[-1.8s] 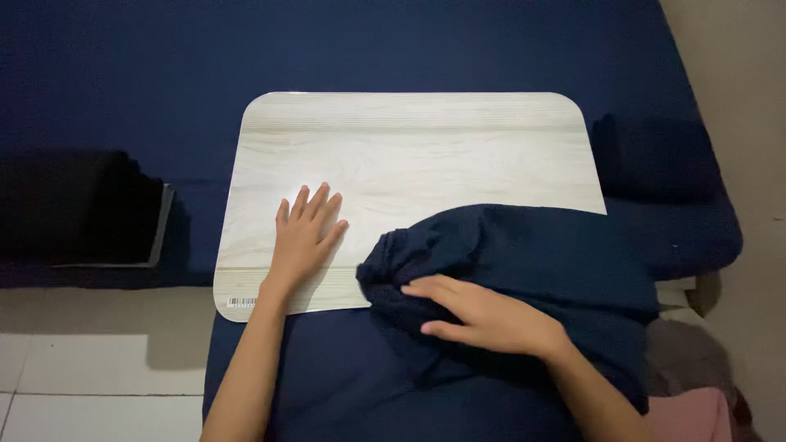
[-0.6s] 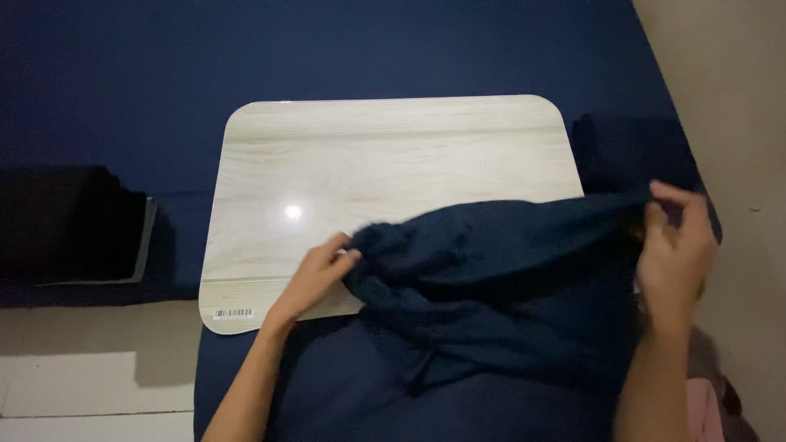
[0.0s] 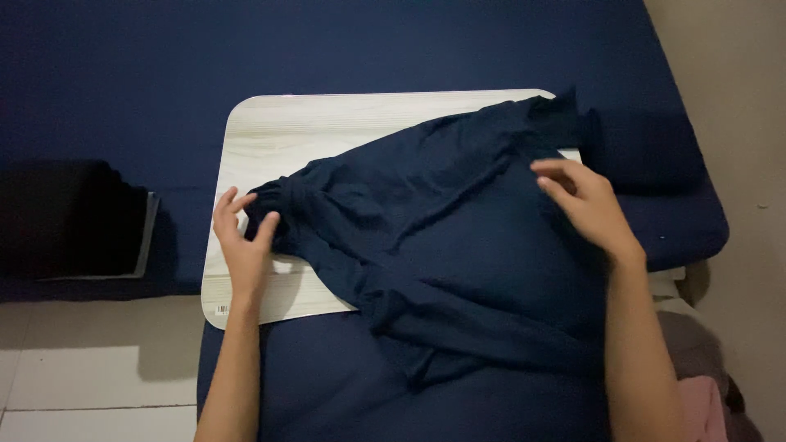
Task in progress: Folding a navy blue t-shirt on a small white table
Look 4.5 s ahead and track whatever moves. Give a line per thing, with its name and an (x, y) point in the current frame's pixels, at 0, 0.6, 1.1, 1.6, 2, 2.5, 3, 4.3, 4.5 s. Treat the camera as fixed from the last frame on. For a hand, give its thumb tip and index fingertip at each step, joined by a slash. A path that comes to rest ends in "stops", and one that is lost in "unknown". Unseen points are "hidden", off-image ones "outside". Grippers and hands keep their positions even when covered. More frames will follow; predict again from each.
navy blue t-shirt with white lettering: (448, 239) (448, 239) (462, 255) (421, 218) (416, 217) (412, 215) (460, 315) (419, 236) (418, 231)
left hand: (277, 217)/(254, 197) (364, 331)/(377, 296) (316, 243)/(321, 257) (296, 230)/(283, 212) (315, 253)/(293, 200) (298, 248)/(303, 220) (285, 279)/(295, 278) (263, 160)/(234, 140) (291, 193)/(286, 175)
right hand: (542, 184)/(535, 168) (588, 351)/(601, 303) (677, 293)/(677, 281) (586, 214)/(590, 175) (528, 234)/(540, 217) (511, 235)/(516, 197) (641, 281)/(662, 249) (564, 125)/(590, 63) (518, 171)/(516, 138)

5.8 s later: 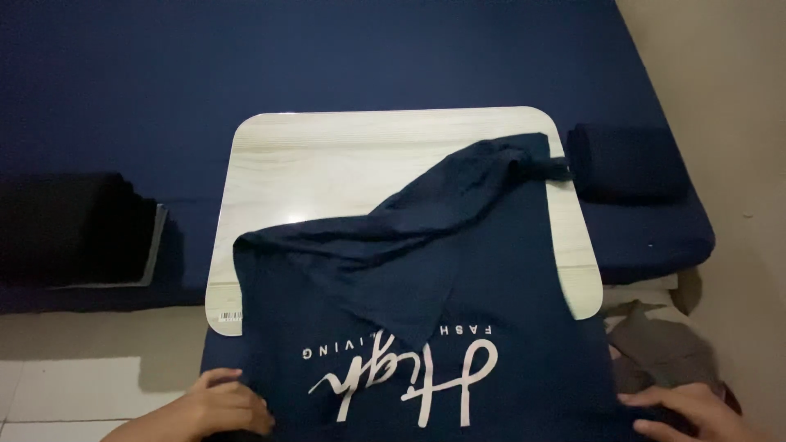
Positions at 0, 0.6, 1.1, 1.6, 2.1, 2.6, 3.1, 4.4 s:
navy blue t-shirt with white lettering: (418, 307) (418, 304) (403, 293) (391, 278) (391, 283) (401, 278) (406, 276) (411, 322)
left hand: (245, 427)/(264, 429) (369, 327)/(380, 305) (275, 155)/(286, 153) (259, 135)/(240, 103) (315, 208)/(303, 182) (316, 206)/(305, 182) (317, 208)/(305, 183) (285, 234)/(281, 207)
right hand: (644, 423)/(636, 402) (500, 269)/(497, 246) (495, 260)/(495, 233) (494, 258)/(494, 233) (517, 235)/(514, 221) (558, 143)/(556, 125) (517, 179)/(521, 157) (588, 222)/(604, 202)

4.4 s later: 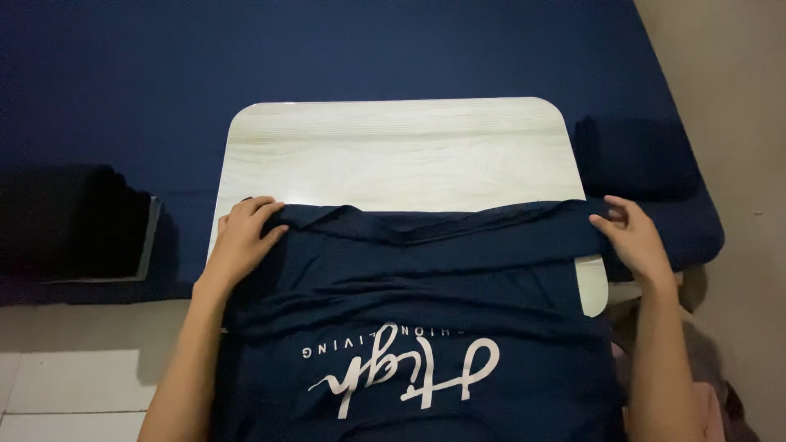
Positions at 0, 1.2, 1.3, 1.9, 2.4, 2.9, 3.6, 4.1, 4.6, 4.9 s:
navy blue t-shirt with white lettering: (411, 319) (417, 279) (414, 278) (409, 259) (405, 264) (406, 265) (406, 258) (404, 254) (402, 240) (402, 242)
left hand: (284, 231)/(280, 204) (141, 149)/(147, 170) (148, 145)/(150, 169) (179, 105)/(185, 117) (259, 147)/(227, 118) (296, 230)/(282, 203) (307, 201)/(289, 176) (313, 244)/(295, 208) (292, 218)/(282, 189) (249, 285)/(235, 273)
right hand: (591, 218)/(608, 198) (734, 157)/(735, 157) (704, 135)/(709, 135) (639, 82)/(638, 83) (524, 140)/(533, 107) (507, 227)/(510, 205) (492, 202)/(498, 170) (486, 229)/(490, 197) (503, 214)/(506, 187) (570, 284)/(575, 278)

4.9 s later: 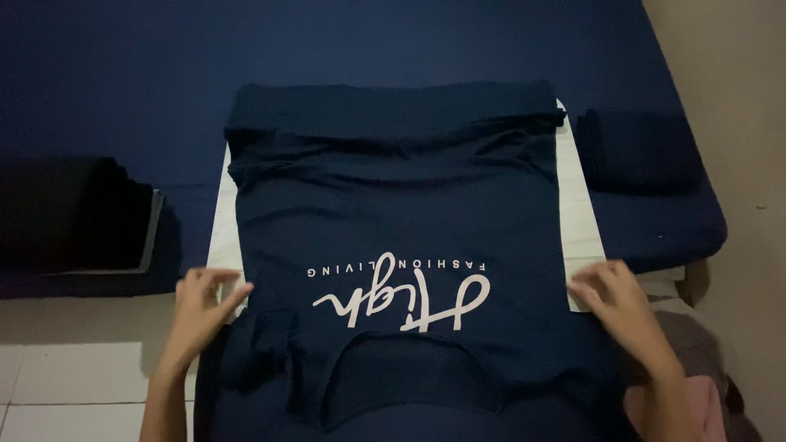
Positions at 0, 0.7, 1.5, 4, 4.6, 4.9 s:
navy blue t-shirt with white lettering: (403, 246) (404, 248) (403, 248) (406, 290) (406, 274) (406, 271)
left hand: (249, 290)/(234, 277) (185, 349)/(198, 336) (247, 385)/(260, 369) (134, 320)/(134, 299) (232, 163)/(227, 164) (228, 155)/(227, 151)
right hand: (573, 288)/(578, 282) (604, 372)/(612, 344) (603, 358)/(592, 345) unknown

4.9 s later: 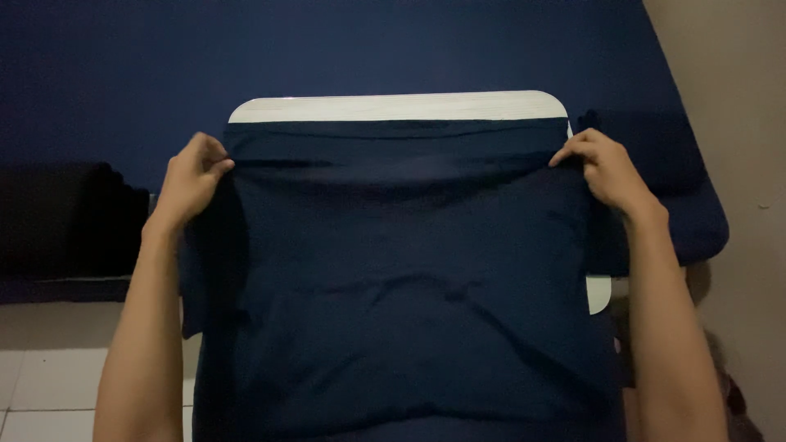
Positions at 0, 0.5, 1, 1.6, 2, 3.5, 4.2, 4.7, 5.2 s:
left hand: (228, 161)/(227, 157) (227, 152)/(241, 145) (237, 186)/(226, 163) (260, 284)/(250, 291) (195, 262)/(199, 259) (200, 392)/(208, 374) (309, 309)/(311, 288) (316, 310)/(317, 291) (317, 310)/(317, 290)
right hand: (593, 173)/(556, 165) (568, 150)/(542, 131) (558, 178)/(558, 152) (554, 292)/(563, 285) (573, 289)/(575, 288) (610, 367)/(601, 352) (616, 244)/(611, 231) (567, 205)/(561, 160) (482, 211)/(471, 203)

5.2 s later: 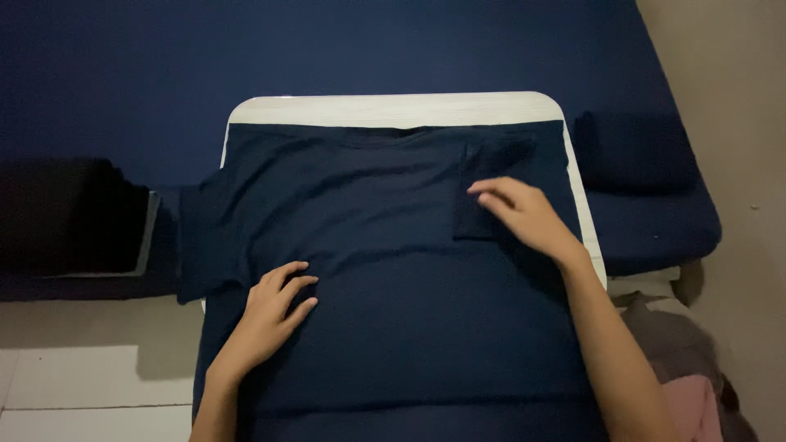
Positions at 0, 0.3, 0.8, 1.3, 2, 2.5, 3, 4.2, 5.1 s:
left hand: (315, 303)/(316, 283) (316, 303)/(317, 283) (315, 302)/(316, 282) (314, 302)/(315, 282) (184, 275)/(174, 276) (157, 255)/(155, 255) (137, 213)/(130, 171) (320, 208)/(312, 180) (347, 263)/(327, 229)
right hand: (480, 203)/(469, 195) (502, 138)/(496, 131) (483, 142)/(483, 121) (476, 187)/(484, 159) (473, 187)/(482, 159) (472, 189)/(481, 163) stops

